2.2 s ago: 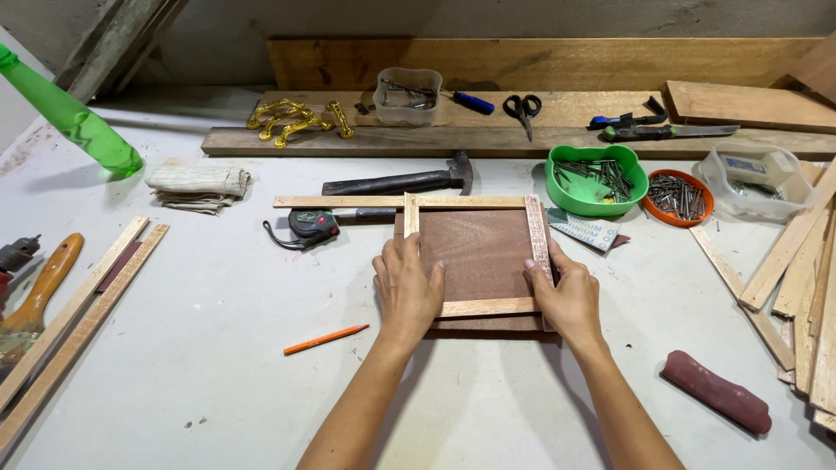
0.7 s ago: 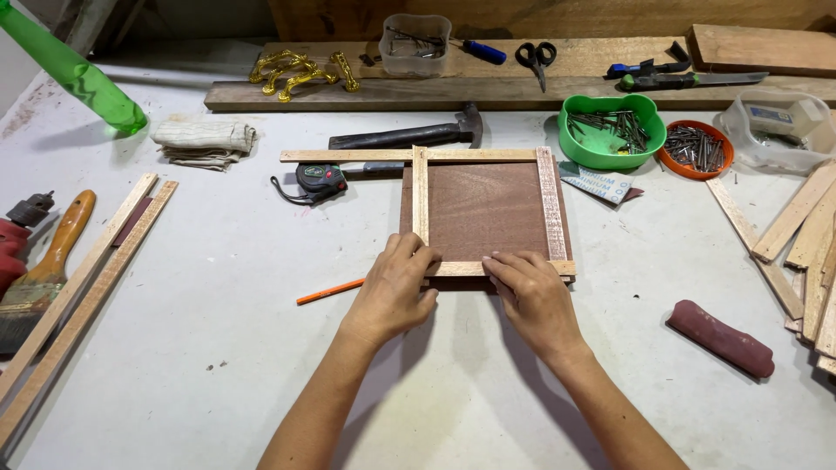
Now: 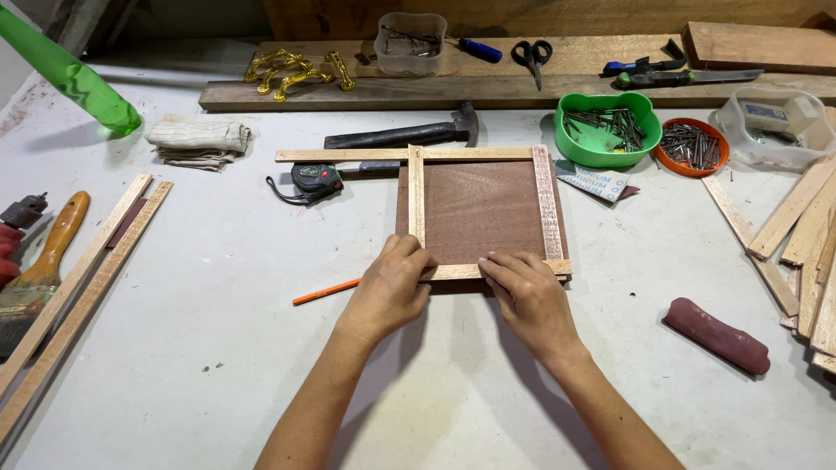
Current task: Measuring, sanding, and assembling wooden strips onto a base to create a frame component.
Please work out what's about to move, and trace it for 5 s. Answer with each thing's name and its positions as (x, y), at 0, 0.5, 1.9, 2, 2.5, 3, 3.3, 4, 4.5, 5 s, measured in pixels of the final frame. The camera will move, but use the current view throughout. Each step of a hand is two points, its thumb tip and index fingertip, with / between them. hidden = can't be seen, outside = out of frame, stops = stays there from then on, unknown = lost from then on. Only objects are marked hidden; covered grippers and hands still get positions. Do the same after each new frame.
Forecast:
left hand: (423, 281)/(428, 273) (428, 276)/(428, 271) (516, 251)/(515, 240) (520, 248)/(520, 237) (477, 242)/(489, 227) (445, 191)/(450, 180) (500, 171)/(505, 160) (542, 143)/(545, 142) (538, 137)/(539, 138) (538, 138)/(534, 145)
right hand: (487, 281)/(483, 263) (488, 283)/(482, 262) (533, 260)/(533, 235) (538, 258)/(536, 231) (516, 255)/(510, 225) (467, 201)/(461, 175) (517, 181)/(515, 153) (559, 171)/(555, 164) (562, 162)/(560, 160) (567, 158)/(561, 149)

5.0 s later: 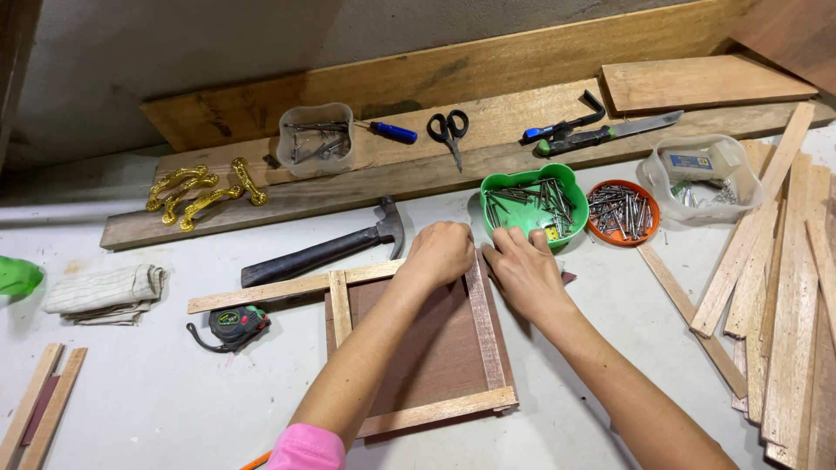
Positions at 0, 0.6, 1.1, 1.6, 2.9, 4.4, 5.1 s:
steel ruler: hidden hidden (438, 263) (441, 264) (461, 255) (457, 263) (433, 277)
left hand: (466, 243)/(464, 246) (461, 247)/(463, 247) (440, 253)/(449, 240) (446, 263)/(445, 248) (457, 266)/(456, 247) (458, 266)/(441, 263) (438, 287)/(421, 267)
right hand: (499, 264)/(491, 253) (494, 251)/(486, 245) (482, 240)/(472, 237) (470, 238)/(463, 234) (490, 260)/(478, 234) (498, 258)/(491, 254) (467, 274)/(451, 254)

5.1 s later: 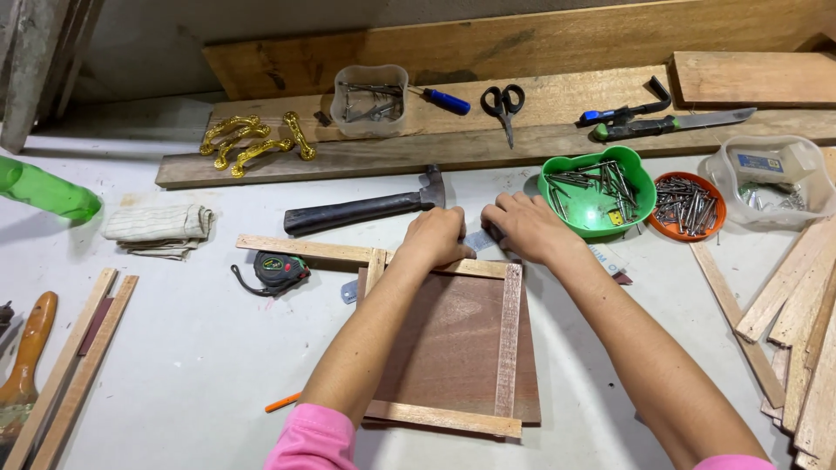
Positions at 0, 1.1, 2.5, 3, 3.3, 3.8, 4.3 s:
wooden strip frame: (438, 337) (438, 337) (437, 349) (432, 361) (428, 366) (432, 396) (436, 402)
steel ruler: (468, 245) (468, 242) (452, 222) (477, 192) (429, 218) (392, 290) (398, 379)
left hand: (472, 255)/(457, 233) (467, 250)/(463, 226) (460, 216)/(465, 200) (495, 189)/(504, 175) (459, 210)/(462, 195) (410, 289)/(405, 274) (415, 388)/(403, 369)
right hand: (504, 246)/(490, 223) (500, 236)/(485, 223) (457, 259)/(462, 263) (450, 269)/(480, 284) (452, 265)/(477, 273) (464, 286)/(467, 280) (500, 353)/(527, 308)

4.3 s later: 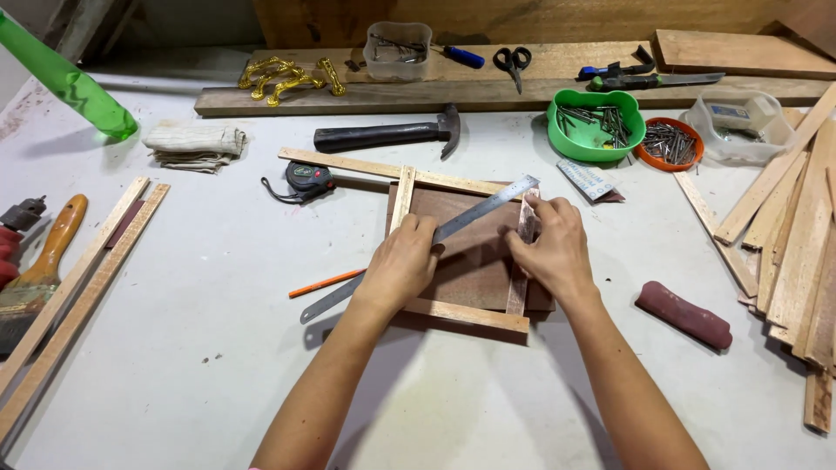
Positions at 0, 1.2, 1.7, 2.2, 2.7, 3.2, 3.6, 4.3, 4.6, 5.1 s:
wooden strip frame: (458, 248) (464, 234) (461, 230) (461, 230) (461, 230) (461, 230) (461, 230) (461, 230) (458, 234) (456, 227)
steel ruler: (423, 244) (456, 254) (488, 249) (424, 261) (421, 262) (421, 267) (422, 265) (420, 260) (415, 266) (414, 263)
orange pencil: (328, 282) (328, 282) (328, 282) (328, 282) (328, 282) (328, 282) (338, 281) (368, 261) (395, 271) (399, 267)
left hand: (437, 251)/(428, 236) (483, 307)/(464, 252) (509, 261)/(512, 236) (457, 280)/(468, 251) (443, 279)/(458, 256) (372, 272)/(373, 259) (329, 289)/(327, 288) (368, 285)/(358, 262) (422, 323)/(399, 236) (421, 309)/(398, 241)
right hand: (508, 235)/(531, 202) (530, 240)/(540, 191) (572, 246)/(641, 189) (530, 283)/(530, 254) (518, 284)/(516, 261) (413, 299)/(406, 276) (356, 306)/(350, 285) (427, 289)/(423, 266) (504, 259)/(514, 232) (506, 236)/(517, 210)

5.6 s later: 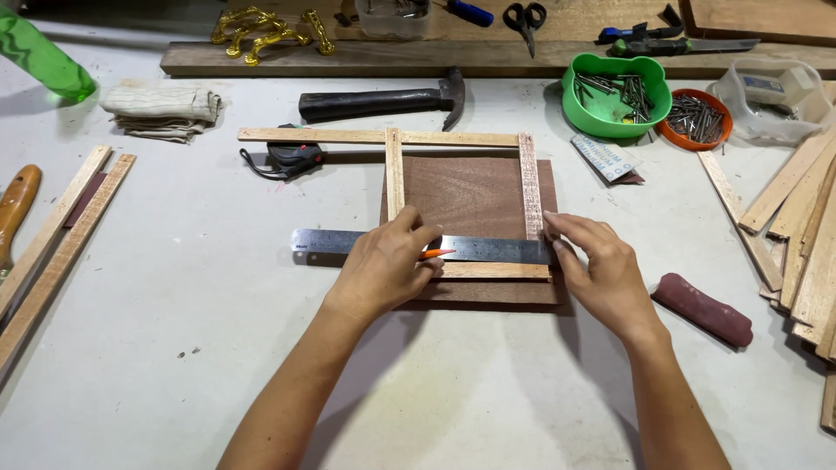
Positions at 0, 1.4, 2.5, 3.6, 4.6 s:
orange pencil: (426, 255) (429, 249) (404, 236) (381, 253) (401, 267)
left hand: (436, 265)/(434, 233) (433, 265)/(442, 238) (405, 249)/(415, 228) (376, 271)/(384, 250) (386, 260)/(387, 245)
right hand: (557, 247)/(546, 216) (564, 274)/(539, 242) (532, 278)/(536, 246) (412, 284)/(407, 255) (418, 290)/(403, 262)

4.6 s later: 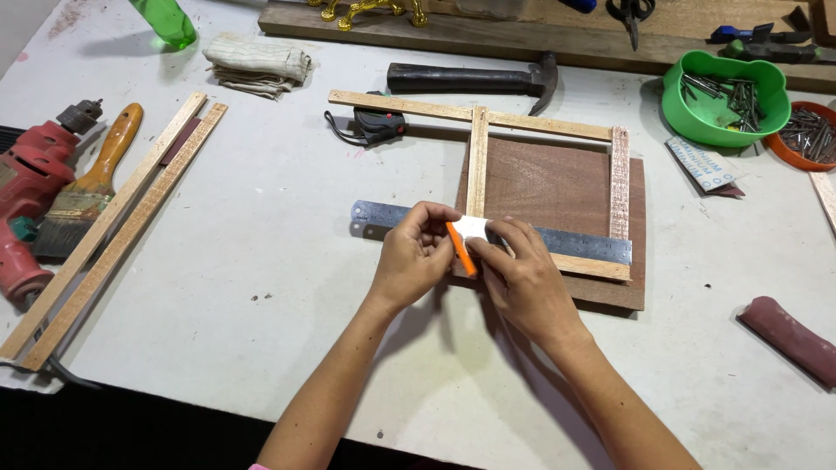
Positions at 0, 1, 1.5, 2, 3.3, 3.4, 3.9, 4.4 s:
orange pencil: (460, 248) (472, 263) (465, 264) (410, 228) (425, 233) (432, 247) (469, 255) (475, 246)
left hand: (456, 236)/(458, 222) (463, 260)/(451, 232) (454, 258)/(447, 233) (434, 227)/(444, 230) (445, 235)/(447, 235) (452, 238)/(456, 234) (482, 244)/(488, 229) (481, 236)/(494, 226)
right hand: (482, 271)/(471, 241) (490, 268)/(480, 243) (490, 270)/(477, 246) (483, 267)/(477, 246) (484, 267)/(480, 248) (486, 268)/(480, 247) (526, 260)/(522, 233) (543, 252)/(533, 224)

